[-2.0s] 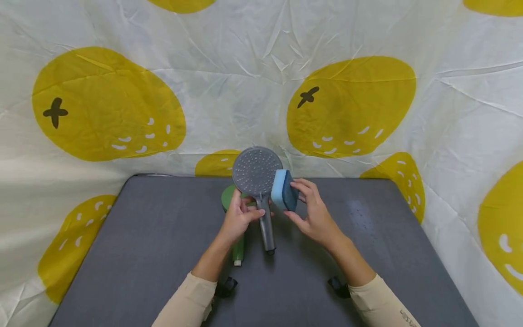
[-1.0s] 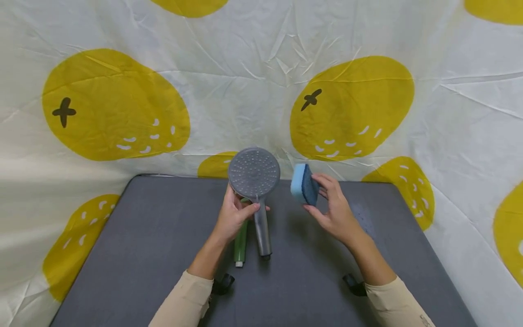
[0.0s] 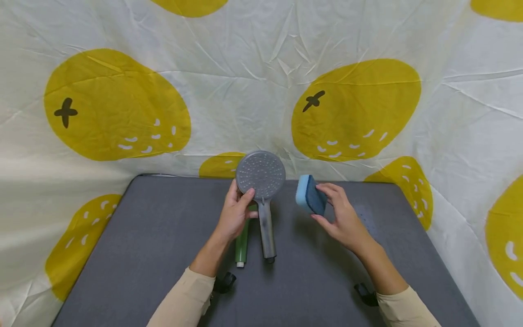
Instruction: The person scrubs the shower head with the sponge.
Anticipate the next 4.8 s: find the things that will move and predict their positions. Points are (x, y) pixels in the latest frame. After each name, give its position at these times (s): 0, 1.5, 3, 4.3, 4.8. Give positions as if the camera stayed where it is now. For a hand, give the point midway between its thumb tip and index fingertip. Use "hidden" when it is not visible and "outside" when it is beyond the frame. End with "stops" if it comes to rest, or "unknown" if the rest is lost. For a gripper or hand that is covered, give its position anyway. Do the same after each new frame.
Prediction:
grey shower head: (261, 190) (276, 176) (271, 174) (264, 173) (266, 181)
blue sponge: (311, 195) (289, 199) (282, 215) (284, 197) (284, 230)
left hand: (257, 182) (272, 174) (265, 165) (256, 168) (259, 176)
right hand: (321, 202) (297, 204) (291, 221) (293, 203) (295, 233)

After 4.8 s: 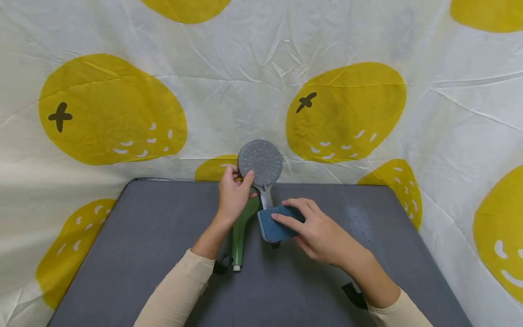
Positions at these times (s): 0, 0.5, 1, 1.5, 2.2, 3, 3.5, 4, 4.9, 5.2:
grey shower head: (261, 177) (261, 177) (255, 175) (255, 172) (252, 171) (246, 169) (247, 169) (249, 171) (242, 173) (239, 169)
blue sponge: (279, 223) (277, 203) (276, 221) (274, 208) (277, 213) (271, 207) (270, 194) (268, 203) (279, 222) (285, 215)
left hand: (254, 172) (254, 173) (246, 169) (244, 166) (240, 163) (234, 158) (238, 158) (244, 160) (245, 165) (250, 167)
right hand: (289, 226) (285, 208) (285, 226) (281, 214) (284, 219) (280, 213) (278, 201) (277, 210) (288, 228) (294, 222)

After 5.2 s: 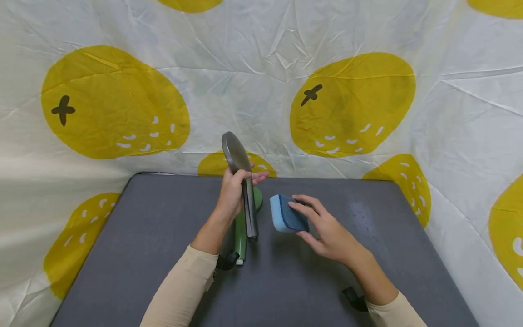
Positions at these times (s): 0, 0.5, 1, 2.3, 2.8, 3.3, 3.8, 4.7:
grey shower head: (242, 166) (243, 162) (249, 167) (253, 165) (256, 166) (259, 162) (257, 160) (262, 169)
blue sponge: (288, 213) (287, 200) (287, 193) (272, 220) (276, 211) (277, 173) (275, 189) (282, 189)
left hand: (253, 164) (248, 158) (252, 159) (248, 154) (252, 156) (252, 154) (247, 150) (253, 165)
right hand: (297, 220) (297, 206) (296, 199) (284, 224) (286, 215) (285, 179) (285, 197) (291, 196)

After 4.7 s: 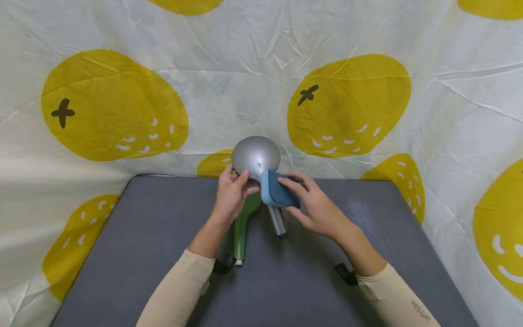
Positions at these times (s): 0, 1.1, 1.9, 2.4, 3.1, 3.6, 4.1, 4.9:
grey shower head: (260, 169) (256, 169) (244, 159) (244, 156) (244, 153) (242, 156) (238, 157) (240, 151)
blue sponge: (279, 189) (282, 208) (282, 211) (289, 191) (292, 194) (283, 202) (283, 202) (290, 196)
left hand: (251, 165) (247, 163) (233, 157) (230, 154) (229, 151) (228, 154) (222, 155) (223, 151)
right hand: (288, 196) (289, 215) (291, 217) (298, 198) (301, 194) (291, 208) (290, 211) (303, 190)

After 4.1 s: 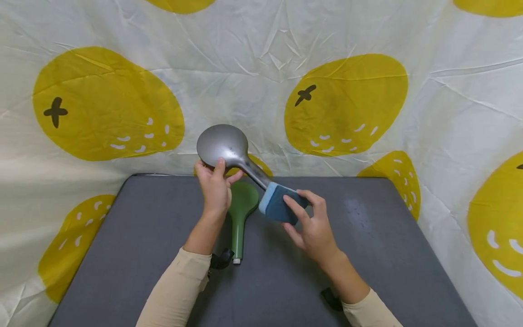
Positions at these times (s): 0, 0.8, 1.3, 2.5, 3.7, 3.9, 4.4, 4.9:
grey shower head: (235, 157) (238, 151) (235, 152) (241, 153) (281, 194) (283, 197) (286, 204) (288, 206)
blue sponge: (281, 203) (288, 197) (305, 186) (308, 202) (341, 195) (342, 194) (341, 200) (341, 203)
left hand: (220, 155) (220, 152) (219, 153) (227, 152) (274, 185) (276, 189) (281, 197) (281, 196)
right hand: (288, 212) (300, 191) (314, 184) (315, 209) (347, 199) (348, 197) (350, 203) (350, 206)

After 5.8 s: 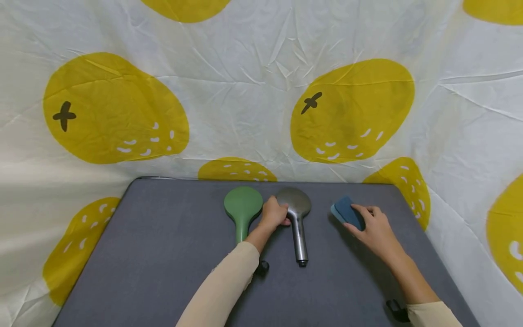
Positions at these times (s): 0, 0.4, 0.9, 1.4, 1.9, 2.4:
blue sponge: (346, 213) (345, 214) (332, 205) (310, 204) (299, 207) (296, 210)
left hand: (289, 204) (286, 203) (274, 199) (246, 212) (247, 229) (248, 229)
right hand: (356, 217) (354, 218) (340, 209) (319, 209) (306, 212) (304, 214)

